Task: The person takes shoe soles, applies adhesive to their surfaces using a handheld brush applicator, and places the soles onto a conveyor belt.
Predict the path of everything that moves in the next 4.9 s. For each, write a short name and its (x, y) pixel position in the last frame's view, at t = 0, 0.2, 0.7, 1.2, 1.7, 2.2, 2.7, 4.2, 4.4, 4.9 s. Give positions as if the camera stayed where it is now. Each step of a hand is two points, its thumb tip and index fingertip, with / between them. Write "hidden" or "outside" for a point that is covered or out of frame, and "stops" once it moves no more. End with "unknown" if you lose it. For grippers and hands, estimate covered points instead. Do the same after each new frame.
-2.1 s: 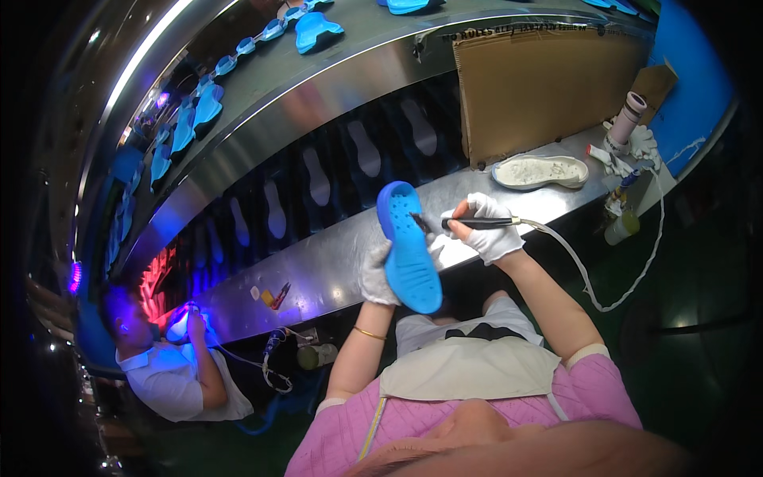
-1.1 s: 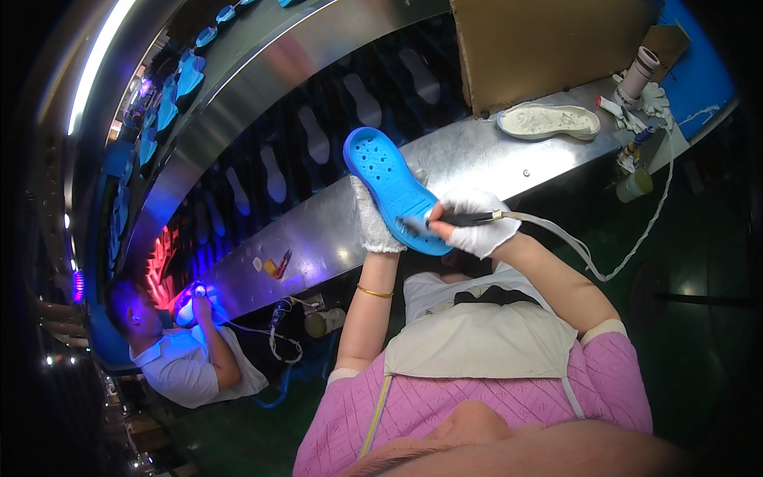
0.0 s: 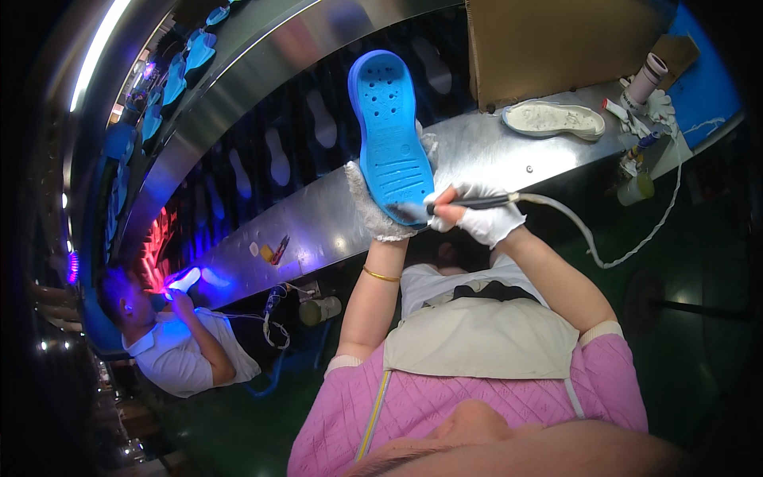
brush applicator with hose: (465, 204) (458, 219) (471, 210) (468, 201) (471, 187) (462, 225) (474, 204) (513, 154) (515, 148) (495, 170)
blue shoe sole: (390, 137) (388, 134) (398, 134) (444, 159) (440, 167) (409, 146) (407, 146) (372, 138) (280, 14) outside
left hand: (345, 165)/(398, 125) (340, 159)/(393, 122) (347, 145)/(403, 120) (403, 131)/(428, 146) (414, 140)/(435, 155) (363, 149)/(414, 137) (365, 149)/(416, 137) (311, 138)/(379, 116) (225, 38)/outside (205, 58)/(189, 47)
right hand: (439, 215)/(437, 208) (437, 230)/(438, 223) (449, 222)/(449, 210) (454, 232)/(448, 223) (466, 207)/(461, 200) (437, 246)/(437, 239) (446, 208)/(448, 205) (490, 161)/(494, 145) (498, 156)/(504, 140) (476, 180)/(481, 164)

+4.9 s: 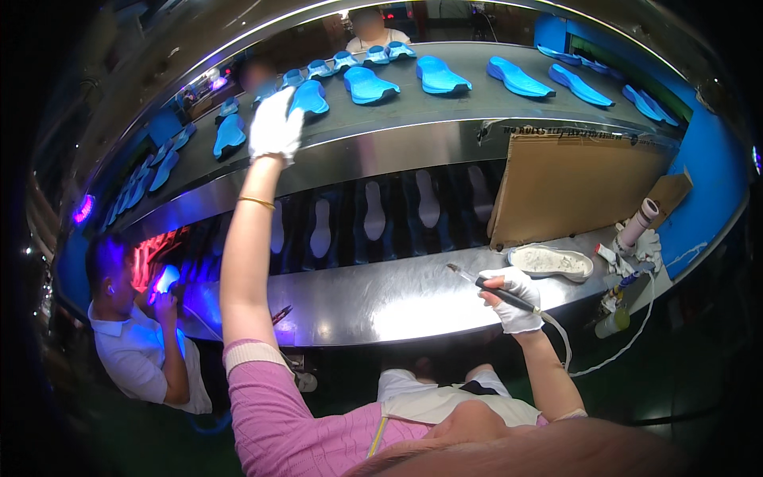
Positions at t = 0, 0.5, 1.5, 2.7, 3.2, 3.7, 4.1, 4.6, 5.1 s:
brush applicator with hose: (498, 292) (497, 294) (508, 309) (444, 347) (472, 334) (455, 334) (423, 308) (414, 313) (455, 329)
blue shoe sole: (229, 135) (234, 133) (341, 273) (406, 357) (395, 361) (378, 311) (315, 294) (312, 279) (398, 285)
left hand: (300, 109)/(290, 90) (259, 146)/(255, 126) (237, 201)/(267, 224) (377, 297)/(416, 293) (385, 321)/(432, 325) (372, 297)/(420, 285) (312, 292)/(365, 260) (301, 294)/(353, 254) (377, 277)/(417, 266)
right hand: (481, 298)/(489, 286) (480, 298)/(485, 289) (494, 307)/(500, 299) (423, 344)/(431, 338) (453, 335)/(455, 329) (434, 330)/(436, 323) (406, 309)/(409, 304) (404, 313)/(408, 307) (436, 343)/(435, 334)

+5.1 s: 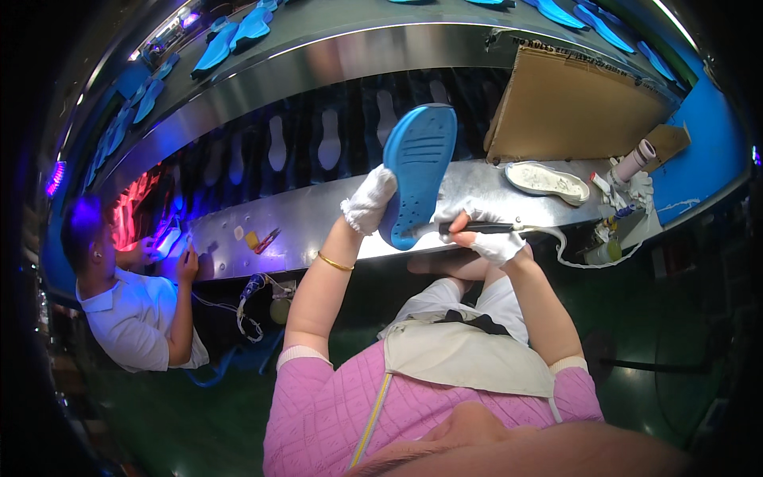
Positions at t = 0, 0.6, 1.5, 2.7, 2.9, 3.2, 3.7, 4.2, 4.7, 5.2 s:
brush applicator with hose: (471, 228) (446, 207) (507, 198) (468, 230) (490, 207) (463, 226) (456, 231) (461, 236) (448, 223) (462, 208)
blue shoe sole: (416, 174) (399, 183) (447, 208) (412, 183) (423, 175) (410, 161) (398, 153) (397, 147) (428, 173) (423, 198)
left hand: (391, 169)/(427, 164) (399, 150)/(409, 165) (434, 184)/(463, 185) (376, 157)/(420, 158) (373, 174)/(431, 163) (369, 176)/(421, 160) (355, 167)/(407, 146) (351, 151)/(405, 138) (390, 150)/(419, 164) (417, 168)/(432, 186)
right hand: (451, 243)/(450, 234) (431, 223)/(430, 216) (489, 188)/(499, 182) (448, 236)/(449, 230) (469, 205)/(470, 202) (441, 229)/(443, 223) (437, 236)/(440, 229) (440, 243)/(442, 234) (433, 239)/(430, 230) (446, 229)/(445, 220)

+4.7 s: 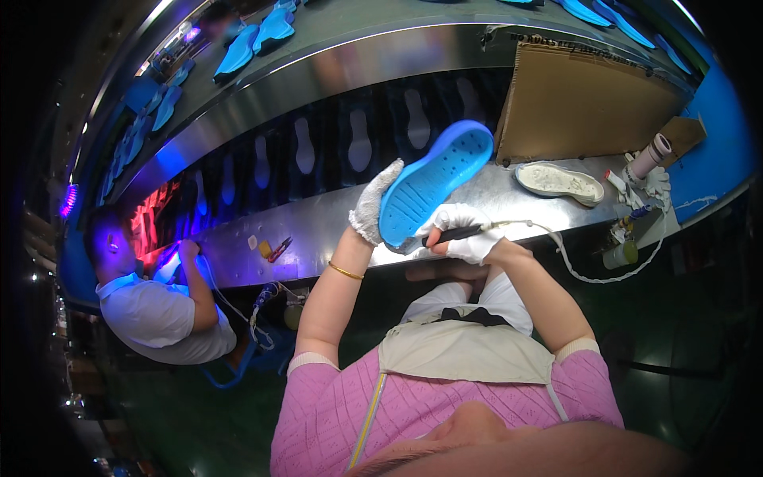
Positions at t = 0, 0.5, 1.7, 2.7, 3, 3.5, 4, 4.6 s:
brush applicator with hose: (453, 235) (467, 219) (491, 217) (531, 210) (516, 207) (506, 203) (512, 207) (509, 227)
blue shoe sole: (434, 182) (431, 208) (416, 202) outside stops
blue shoe sole: (274, 29) (274, 29) (274, 29) (274, 29) (274, 29) (283, 18) (250, 40) (399, 273)
blue shoe sole: (236, 54) (236, 54) (236, 54) (236, 54) (250, 37) (211, 69) stops
left hand: (394, 162)/(424, 175) (422, 178)/(439, 195) (384, 209)/(408, 193) (375, 37)/(388, 21) (266, 47)/(254, 38) (286, 48)/(286, 31) (253, 41)/(258, 45) (353, 207)/(415, 209)
right hand: (438, 251)/(435, 242) (451, 240)/(449, 232) (473, 219)/(471, 216) (512, 205)/(518, 200) (497, 206)/(502, 202) (483, 206)/(489, 200) (493, 209)/(498, 202) (485, 227)/(493, 217)

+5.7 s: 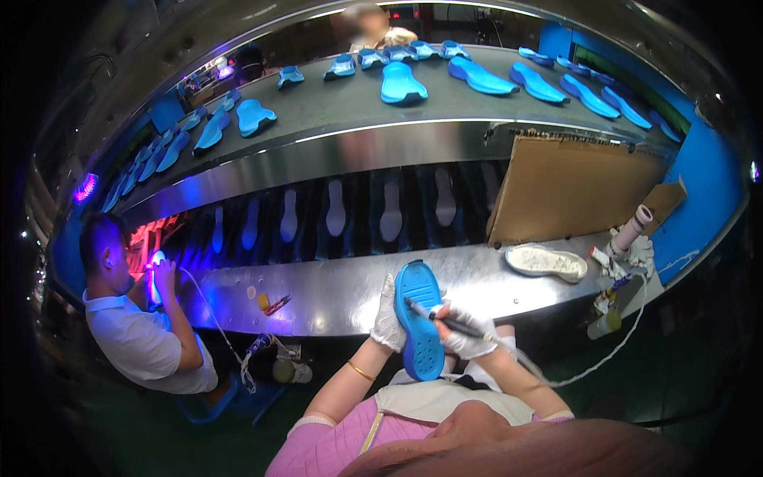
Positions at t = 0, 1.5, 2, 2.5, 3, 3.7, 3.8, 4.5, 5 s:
brush applicator with hose: (455, 324) (451, 308) (454, 301) (460, 292) (466, 292) (443, 325) (450, 315) (443, 317) (452, 297)
blue shoe sole: (420, 322) (401, 246) (425, 262) (419, 269) (402, 289) (413, 281) (410, 283) (410, 255) (396, 240)
left hand: (385, 275)/(430, 278) (339, 256)/(408, 231) (417, 230)/(431, 252) (414, 233)/(422, 254) (377, 262)/(410, 269) (383, 270)/(415, 265) (378, 266)/(410, 260) (370, 265)/(420, 253) (355, 254)/(403, 233)
right hand: (435, 329)/(436, 321) (431, 319)/(431, 311) (438, 317)/(434, 308) (445, 303)/(444, 299) (450, 294)/(456, 285) (432, 319)/(433, 310) (432, 321)/(433, 311) (433, 315)/(435, 307) (432, 300)/(432, 295)

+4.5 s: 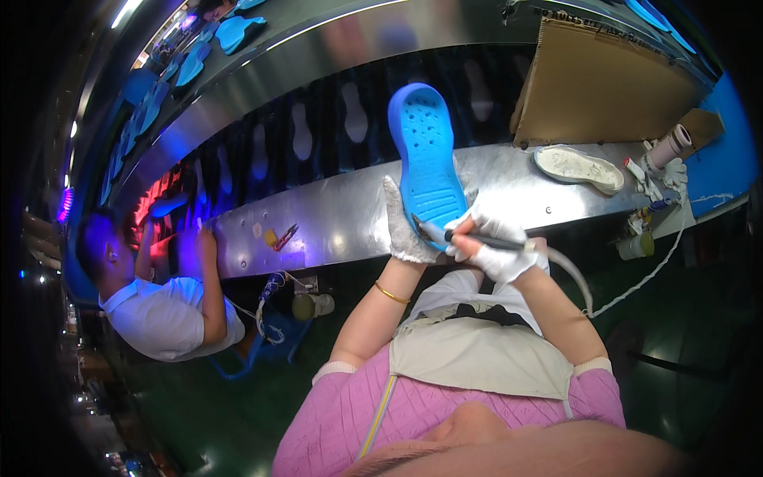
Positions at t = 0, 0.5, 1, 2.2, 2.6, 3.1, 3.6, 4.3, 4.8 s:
brush applicator with hose: (473, 240) (482, 213) (474, 238) (529, 144) (506, 203) (504, 171) (544, 182) (526, 177) (519, 185)
blue shoe sole: (427, 165) (406, 148) (405, 138) (455, 187) (439, 173) (436, 150) outside stops
blue shoe sole: (238, 32) (238, 32) (238, 32) (238, 32) (238, 32) (238, 32) (238, 32) (238, 32) (201, 55)
blue shoe sole: (192, 64) (192, 64) (192, 64) (192, 64) (192, 64) (192, 64) (192, 64) (185, 73) (179, 84)
left hand: (378, 182)/(439, 160) (359, 172)/(415, 138) (354, 148)/(417, 128) (417, 165)/(467, 172) (397, 169)/(440, 164) (394, 154)/(421, 129) (356, 10)/outside (243, 53)/(228, 51) (240, 59)/(232, 54)
right hand: (461, 238)/(462, 227) (458, 218)/(457, 212) (454, 246)/(454, 237) (506, 149)/(509, 142) (485, 213)/(488, 203) (496, 188)/(498, 184) (527, 185)/(537, 177) (515, 183)/(522, 171) (505, 191)/(513, 179)

